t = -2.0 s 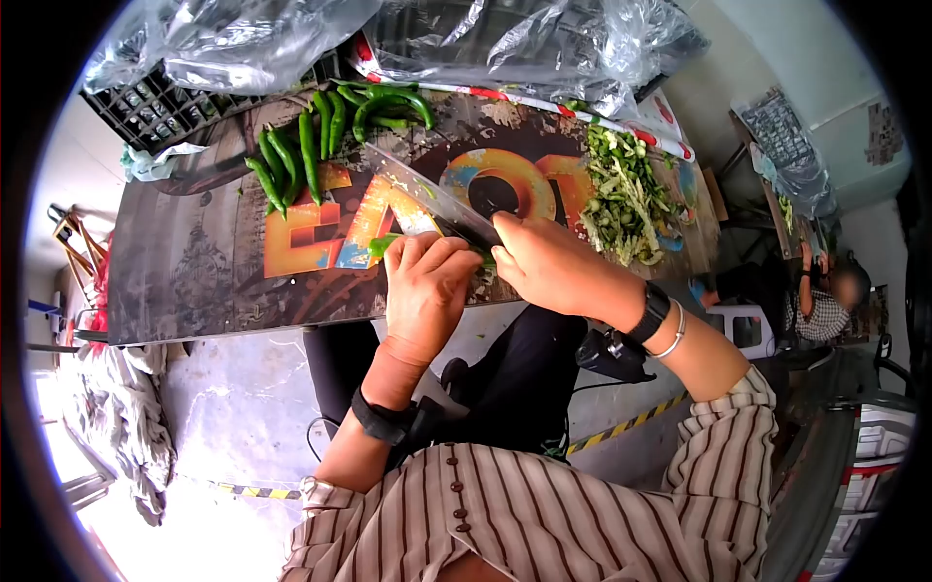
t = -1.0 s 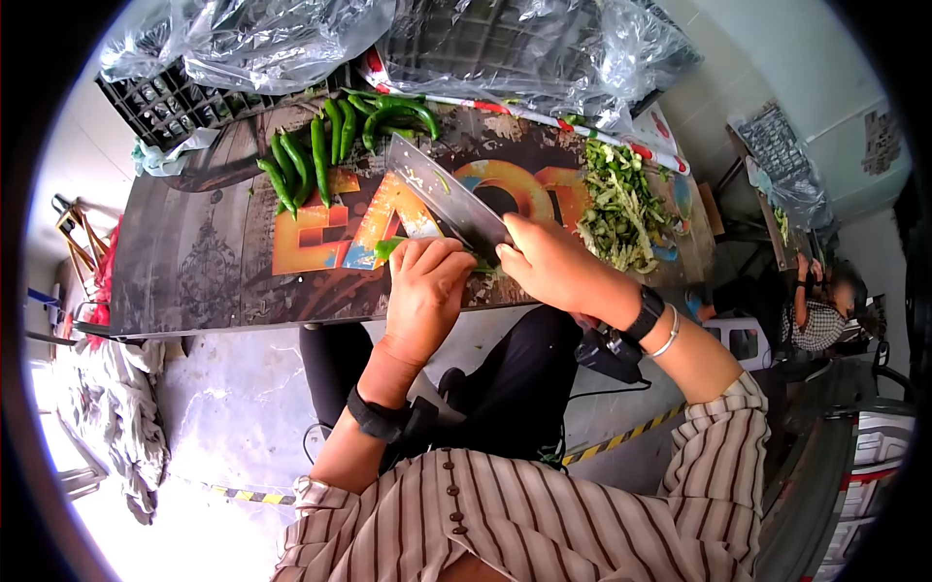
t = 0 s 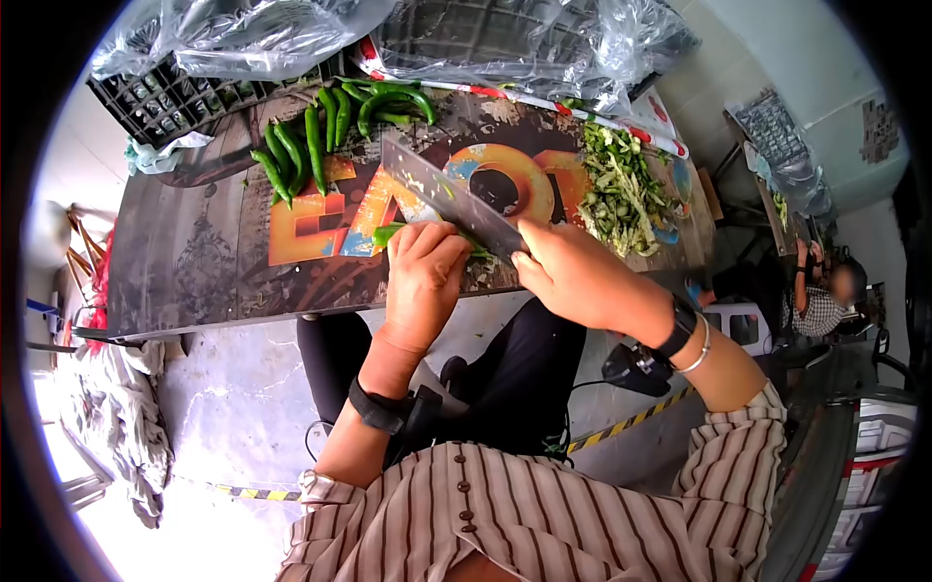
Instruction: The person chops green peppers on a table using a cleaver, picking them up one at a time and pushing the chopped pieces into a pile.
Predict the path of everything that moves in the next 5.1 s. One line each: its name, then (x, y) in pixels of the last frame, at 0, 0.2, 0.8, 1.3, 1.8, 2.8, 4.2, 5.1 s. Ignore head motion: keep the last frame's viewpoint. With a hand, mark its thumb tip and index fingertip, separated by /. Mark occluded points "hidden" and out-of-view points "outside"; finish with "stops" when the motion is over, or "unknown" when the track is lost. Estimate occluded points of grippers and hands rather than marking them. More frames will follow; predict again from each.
steel cleaver with red handle: (463, 207) (471, 225) (452, 201) (436, 199) (451, 194) (440, 208) (437, 180) (402, 196)
left hand: (462, 253)/(467, 246) (463, 251)/(467, 245) (458, 255)/(459, 252) (456, 252)/(460, 249) (446, 253)/(449, 247) (441, 251)/(442, 249) stops
right hand: (517, 255)/(532, 246) (530, 278)/(542, 266) (506, 250)/(525, 242) (484, 251)/(502, 242) (492, 239)/(512, 234) (486, 259)/(502, 249) (474, 224)/(493, 220) (461, 246)/(472, 236)

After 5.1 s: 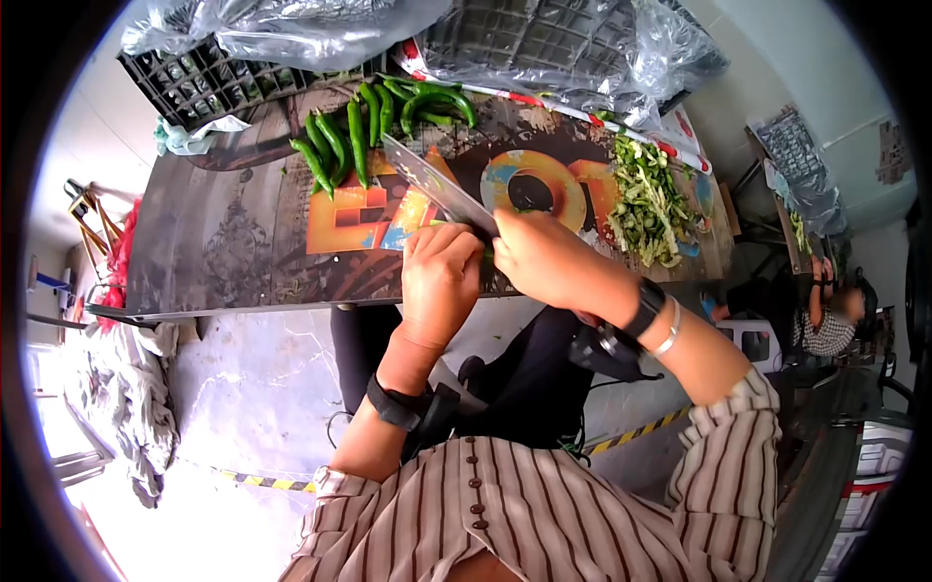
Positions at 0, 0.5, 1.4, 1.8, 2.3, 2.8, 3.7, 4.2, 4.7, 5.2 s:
steel cleaver with red handle: (447, 195) (480, 212) (478, 179) (486, 215) (498, 225) (461, 192) (435, 193) (471, 223) (425, 188) (462, 224)
green pepper piece: (454, 234) (469, 236) (468, 244) (478, 243) (487, 245) (479, 240) (470, 229) (509, 220) (458, 228) (510, 222)
right hand: (502, 247)/(512, 238) (530, 259)/(548, 254) (514, 229)/(531, 225) (537, 262)/(552, 256) (546, 278)/(556, 267) (505, 235)/(524, 230) (485, 237)/(502, 230) (524, 269)/(540, 263) (479, 234)/(492, 229) (518, 276)/(528, 268)

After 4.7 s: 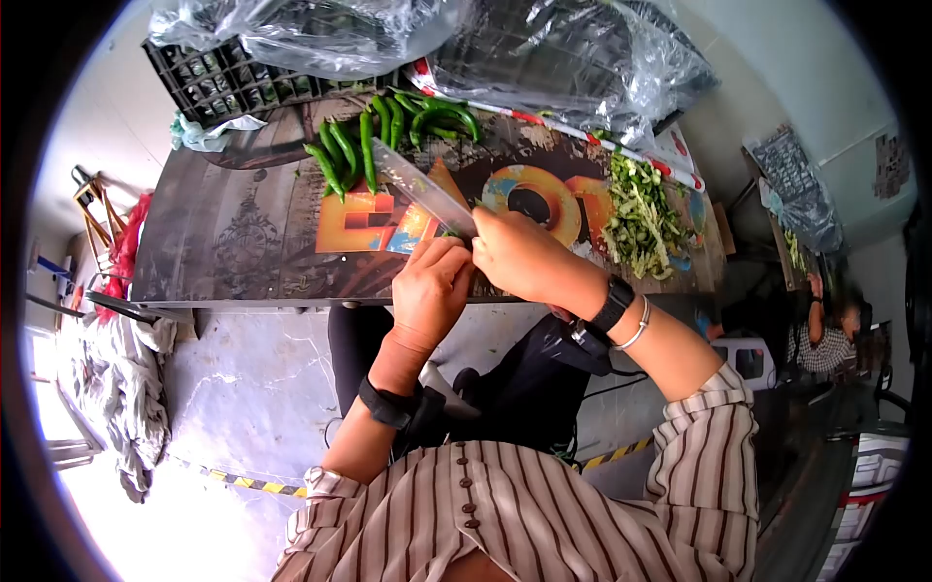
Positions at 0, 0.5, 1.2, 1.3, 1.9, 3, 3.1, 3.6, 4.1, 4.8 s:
steel cleaver with red handle: (431, 195) (465, 229) (459, 229) (454, 227) (453, 213) (607, 260) (611, 281) (545, 277) (544, 279) (563, 235)
green pepper piece: (460, 234) (509, 230) (509, 228) (506, 229) (500, 219) (503, 242) (503, 240) (507, 240) (526, 244) hidden
left hand: (465, 259)/(466, 258) (462, 263)/(463, 261) (462, 264)/(463, 259) (460, 263)/(463, 259) (460, 270)/(460, 267) (453, 269)/(460, 231) (444, 268)/(449, 209) (488, 263)/(490, 205) (507, 247)/(499, 205) (421, 178)/(408, 196)
right hand: (479, 240)/(491, 236) (514, 279)/(524, 273) (503, 278)/(512, 268) (500, 273)/(506, 264) (499, 260)/(512, 255) (610, 296)/(609, 304) (613, 317)/(614, 327) (552, 314)/(558, 323) (556, 307)/(558, 316) (579, 278)/(579, 284)

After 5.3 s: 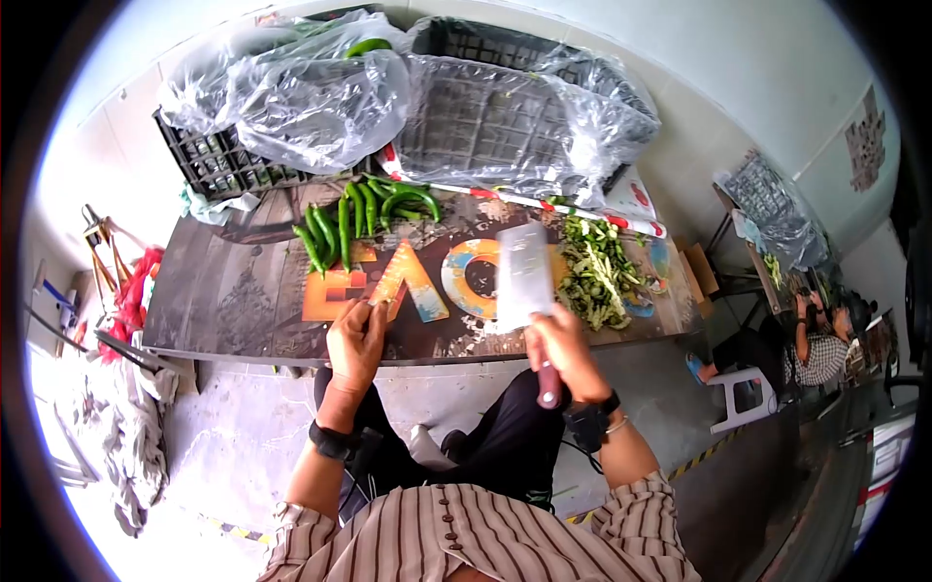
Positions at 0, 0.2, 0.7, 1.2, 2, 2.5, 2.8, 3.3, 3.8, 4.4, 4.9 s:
steel cleaver with red handle: (526, 284) (561, 270) (539, 276) (539, 275) (532, 299) (520, 282) (506, 278) (507, 286) (513, 297) stops
long green pepper: (344, 233) (344, 233) (344, 233) (344, 204) (475, 317) stops
left hand: (380, 302)/(368, 322) (384, 304)/(370, 324) (350, 265)/(345, 258) (344, 222)/(332, 215) (449, 325)/(461, 307) (460, 322)/(466, 308) stops
right hand: (530, 312)/(529, 315) (557, 301)/(556, 305) (542, 305)/(542, 311) (539, 303)/(539, 311) (536, 324)/(537, 331) (534, 324)/(543, 326) (524, 322)/(536, 323) (527, 331)/(540, 329) (534, 336)/(549, 338) stops

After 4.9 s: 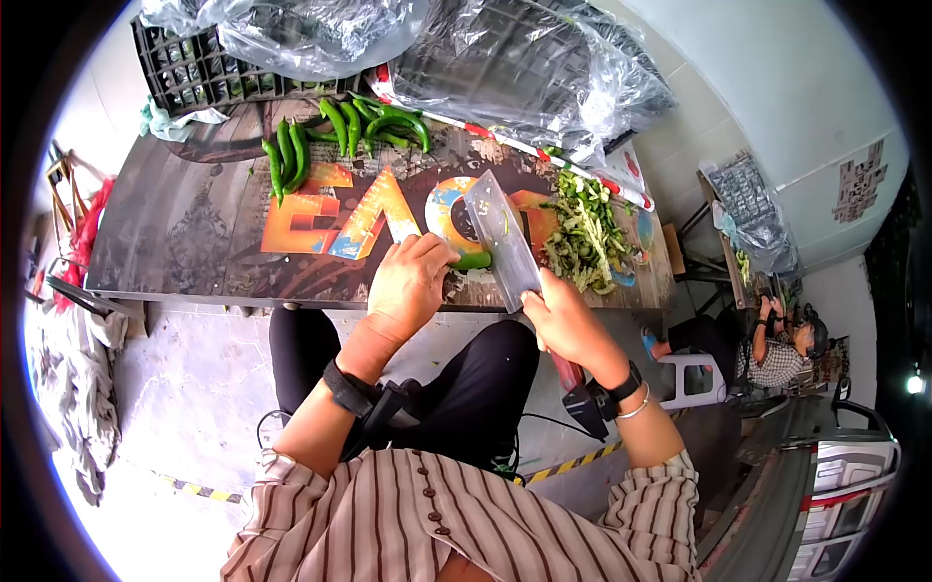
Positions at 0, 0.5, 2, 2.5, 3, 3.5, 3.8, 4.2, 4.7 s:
steel cleaver with red handle: (505, 247) (534, 223) (504, 224) (501, 225) (495, 224) (488, 220) (471, 204) (467, 200) (461, 194)
long green pepper: (460, 260) (454, 263) (459, 241) (458, 241) (458, 242) (457, 240) stops
left hand: (443, 265)/(450, 258) (441, 270)/(454, 254) (468, 270)/(468, 259) (466, 270)/(467, 263) (466, 271)/(466, 263) (465, 270)/(465, 263) (464, 272)/(464, 265) stops
right hand: (525, 295)/(535, 300) (549, 280)/(553, 282) (518, 288)/(521, 282) (516, 290)/(519, 282) (512, 283)/(517, 277) (505, 278)/(513, 276) (490, 263)/(500, 262) (488, 256)/(500, 257) (483, 245)/(495, 248)

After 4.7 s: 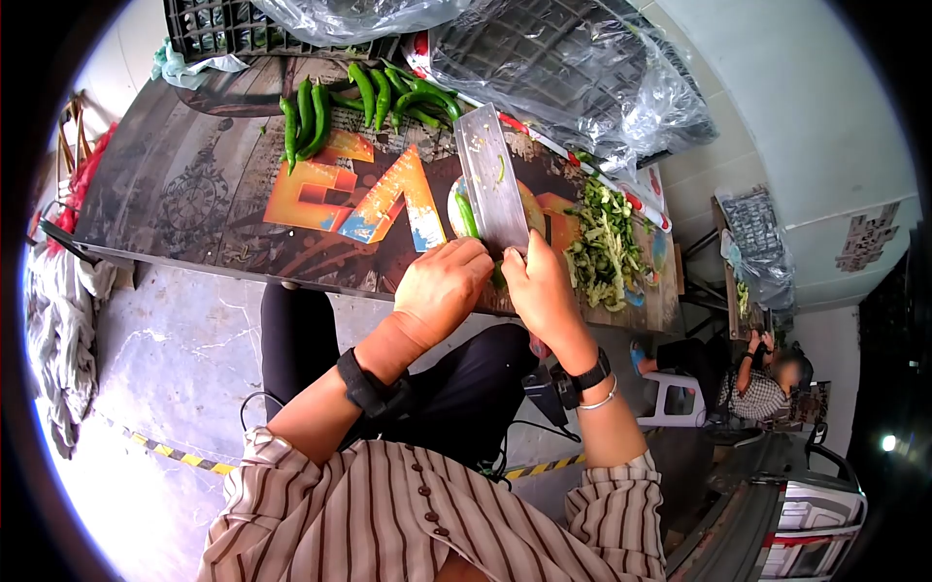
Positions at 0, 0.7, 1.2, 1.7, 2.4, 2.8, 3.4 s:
steel cleaver with red handle: (492, 189) (490, 184) (475, 163) (471, 139) (564, 231) (557, 230) (548, 211)
long green pepper: (473, 236) (473, 235) (475, 234) (485, 241) (496, 246) (482, 244) (478, 261)
left hand: (483, 271)/(479, 271) (485, 269)/(479, 265) (484, 270)/(481, 264) (481, 271)/(481, 265) (496, 261)/(496, 258) (477, 222)/(484, 215) (468, 259)/(467, 249)
right hand: (507, 247)/(518, 252) (504, 239)/(513, 241) (492, 212)/(499, 215) (486, 184)/(493, 186) (557, 284)/(555, 288) (543, 283)/(543, 285) (528, 266)/(526, 270)

